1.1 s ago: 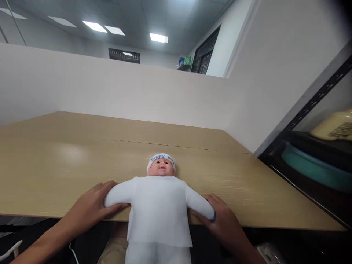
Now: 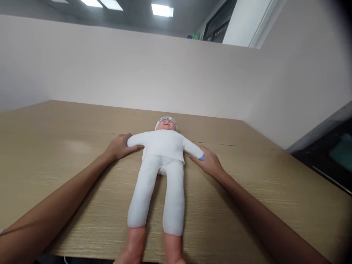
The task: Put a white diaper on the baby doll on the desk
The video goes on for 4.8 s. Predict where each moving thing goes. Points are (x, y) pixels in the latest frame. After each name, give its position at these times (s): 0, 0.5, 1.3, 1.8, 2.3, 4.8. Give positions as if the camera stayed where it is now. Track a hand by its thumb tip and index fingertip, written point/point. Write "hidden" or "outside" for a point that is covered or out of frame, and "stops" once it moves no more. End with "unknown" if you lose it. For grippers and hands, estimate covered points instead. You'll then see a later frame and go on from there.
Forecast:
baby doll in white outfit: (163, 153) (164, 135) (163, 131) (163, 130) stops
left hand: (142, 145)/(132, 143) (144, 132)/(134, 130) (134, 121)/(135, 122) (126, 123)/(129, 127) (124, 126)/(126, 129) unknown
right hand: (190, 155)/(195, 153) (185, 138)/(190, 139) (189, 130)/(190, 130) (201, 135)/(198, 135) (201, 138)/(200, 138) unknown

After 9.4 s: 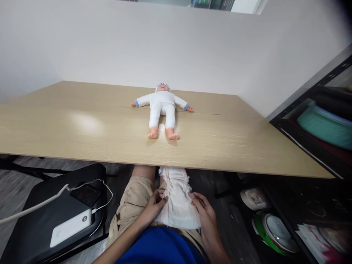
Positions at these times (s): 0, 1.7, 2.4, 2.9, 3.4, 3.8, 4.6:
baby doll in white outfit: (162, 101) (162, 101) (162, 101) (162, 101) (162, 101) (164, 101) (163, 90)
white diaper: (178, 197) (170, 171) (165, 164) (157, 166) (157, 165) (159, 163) (160, 142)
left hand: (168, 195)/(166, 195) (155, 178)/(154, 174) (159, 168)/(157, 160) (142, 126)/(152, 118) (152, 136)/(174, 128) (168, 130)/(175, 130) (169, 92)/(174, 86)
right hand: (190, 194)/(194, 193) (177, 173)/(180, 170) (152, 163)/(156, 144) (156, 155)/(153, 143) (158, 156)/(154, 142) (155, 159)/(154, 142) (154, 130)/(156, 122)

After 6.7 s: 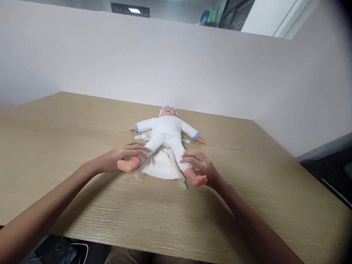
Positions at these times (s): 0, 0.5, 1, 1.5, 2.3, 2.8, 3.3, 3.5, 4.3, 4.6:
baby doll in white outfit: (167, 133) (166, 134) (166, 145) stops
white diaper: (163, 158) (163, 158) (163, 160) (161, 167) (165, 143) (164, 150) (165, 154) stops
left hand: (137, 165)/(148, 161) (136, 165)/(150, 167) (150, 173)/(154, 166) (146, 166)/(147, 168) (163, 125)/(158, 132) (161, 129)/(160, 139) (166, 127)/(165, 127) (185, 143)/(183, 141) (183, 156)/(182, 144) (183, 156)/(182, 144)
right hand: (190, 164)/(181, 163) (190, 165)/(179, 166) (177, 176)/(172, 164) (182, 176)/(177, 175) unknown

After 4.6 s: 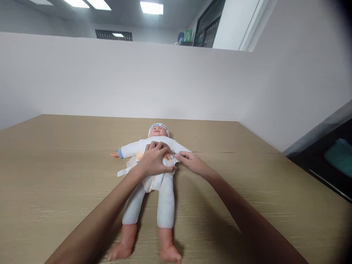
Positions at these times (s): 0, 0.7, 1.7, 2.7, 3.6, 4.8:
left hand: (174, 168)/(172, 155) (171, 167)/(172, 150) (127, 158)/(125, 159) (127, 149)/(124, 159) (142, 152)/(143, 151) (150, 188)/(138, 188)
right hand: (175, 155)/(181, 162) (168, 152)/(169, 156) (178, 162)/(174, 148) (138, 158)/(140, 164) (145, 150)/(152, 153) (159, 190)/(162, 188)

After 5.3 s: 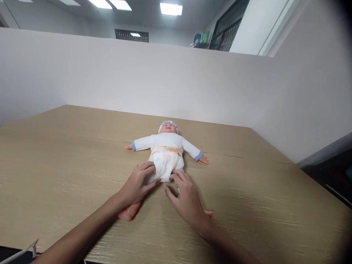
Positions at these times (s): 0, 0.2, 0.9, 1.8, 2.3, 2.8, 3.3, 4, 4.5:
left hand: (161, 177)/(155, 181) (161, 177)/(155, 181) (157, 175)/(152, 169) (163, 182)/(162, 176) (161, 172)/(163, 170) (159, 168)/(162, 166) (155, 162)/(157, 167) (137, 152)/(145, 162) (136, 157)/(144, 167)
right hand: (167, 185)/(167, 181) (168, 186)/(169, 184) (172, 175)/(177, 178) (168, 179)/(170, 183) (171, 175)/(169, 174) (173, 170)/(171, 171) (176, 169)/(178, 179) (185, 166)/(190, 177) (183, 171)/(184, 167)

